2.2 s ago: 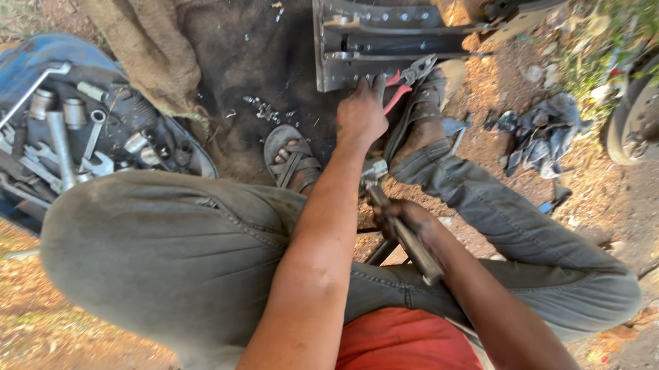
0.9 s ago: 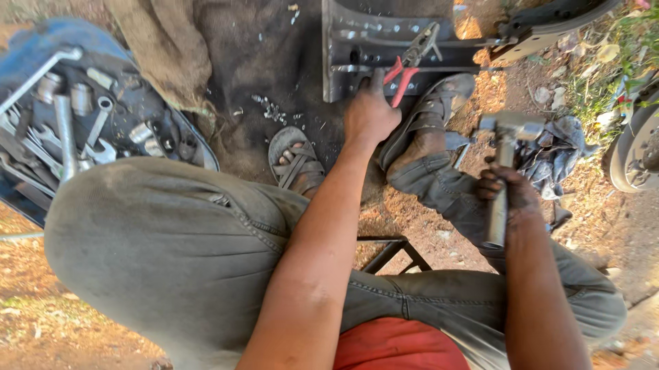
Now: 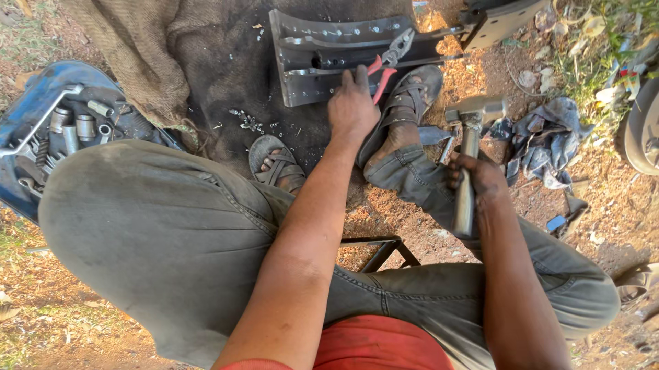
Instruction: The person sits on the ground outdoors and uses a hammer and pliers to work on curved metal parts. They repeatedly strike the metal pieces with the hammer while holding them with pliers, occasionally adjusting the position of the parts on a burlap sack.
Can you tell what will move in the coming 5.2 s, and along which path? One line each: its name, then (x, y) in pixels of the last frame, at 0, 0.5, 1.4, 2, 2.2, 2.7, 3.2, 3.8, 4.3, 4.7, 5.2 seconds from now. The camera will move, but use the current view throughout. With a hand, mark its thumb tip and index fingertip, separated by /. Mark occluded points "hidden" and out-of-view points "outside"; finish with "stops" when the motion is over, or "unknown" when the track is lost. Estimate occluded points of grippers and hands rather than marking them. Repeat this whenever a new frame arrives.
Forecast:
metal-handled hammer: (470, 152) (498, 69) (471, 151) (468, 153) (467, 151) (465, 151) (545, 61) (484, 90) (453, 140) (455, 140) (496, 44)
red-handled pliers: (388, 62) (389, 63) (377, 47) (376, 36) (375, 36) (376, 35) (387, 32) (378, 35) (380, 34) (381, 31) (384, 30)
left hand: (369, 103)/(360, 68) (366, 101)/(361, 66) (381, 94)/(359, 71) (379, 84)/(357, 36) (380, 82)/(355, 37) (381, 79)/(356, 35) (383, 80)/(366, 29) (381, 81)/(358, 34) (385, 77)/(359, 33) (386, 75)/(360, 32) (385, 73)/(362, 26)
right hand: (453, 156)/(457, 153) (441, 108)/(466, 88) (458, 154)/(458, 152) (453, 154)/(456, 152) (453, 153)/(454, 153) (451, 154)/(454, 149) (487, 102)/(524, 69) (457, 123)/(465, 108) (432, 163)/(439, 153) (431, 165)/(439, 153) (453, 60)/(476, 47)

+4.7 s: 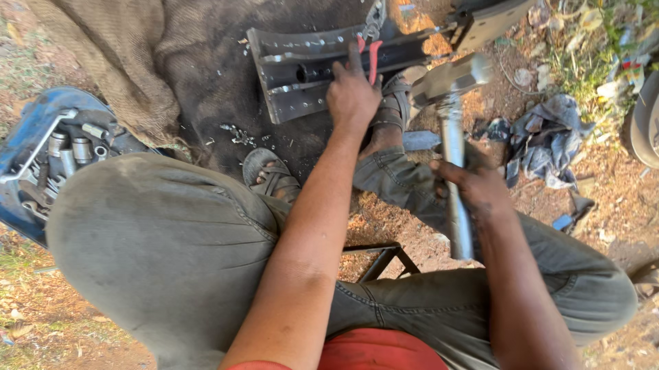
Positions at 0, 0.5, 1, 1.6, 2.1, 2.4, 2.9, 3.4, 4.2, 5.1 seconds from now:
metal-handled hammer: (453, 139) (483, 40) (484, 108) (459, 156) (458, 152) (458, 149) (540, 99) (449, 85) (487, 57) (474, 158)
red-handled pliers: (371, 38) (373, 37) (367, 43) (355, 47) (355, 47) (354, 49) (358, 47) (357, 45) (364, 49) (367, 91)
left hand: (380, 80)/(350, 41) (378, 79)/(352, 34) (378, 85)/(348, 47) (364, 88)/(333, 60) (360, 90)/(330, 56) (360, 90)/(332, 60) (359, 90)/(334, 55) (359, 90)/(334, 54) (368, 90)/(337, 57) (364, 130)/(345, 102)
right hand: (430, 166)/(439, 153) (442, 59)/(465, 45) (469, 126)/(468, 123) (445, 163)/(447, 163) (444, 162)/(447, 159) (445, 161)/(449, 157) (492, 127)/(524, 82) (437, 98)/(440, 92) (449, 90)/(487, 50) (462, 169)/(459, 167)

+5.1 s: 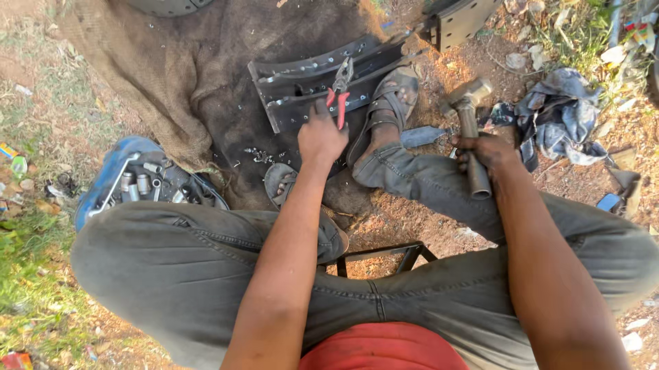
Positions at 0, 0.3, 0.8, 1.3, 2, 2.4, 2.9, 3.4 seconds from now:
metal-handled hammer: (468, 128) (473, 128) (470, 129) (467, 127) (463, 124) (480, 92) (390, 113) (448, 106)
red-handled pliers: (340, 89) (340, 98) (346, 104) (345, 104) (347, 102) (349, 101) (348, 108) (347, 99)
left hand: (346, 125)/(322, 104) (342, 135)/(319, 109) (341, 138)/(326, 111) (341, 141)/(326, 112) (341, 139)/(326, 107) stops
right hand: (457, 141)/(457, 141) (460, 134)/(461, 134) (453, 136)/(458, 137) (451, 137)/(456, 136) (451, 138)/(457, 134) (446, 132)/(470, 93) (383, 144)/(399, 119) (430, 156)/(437, 135)

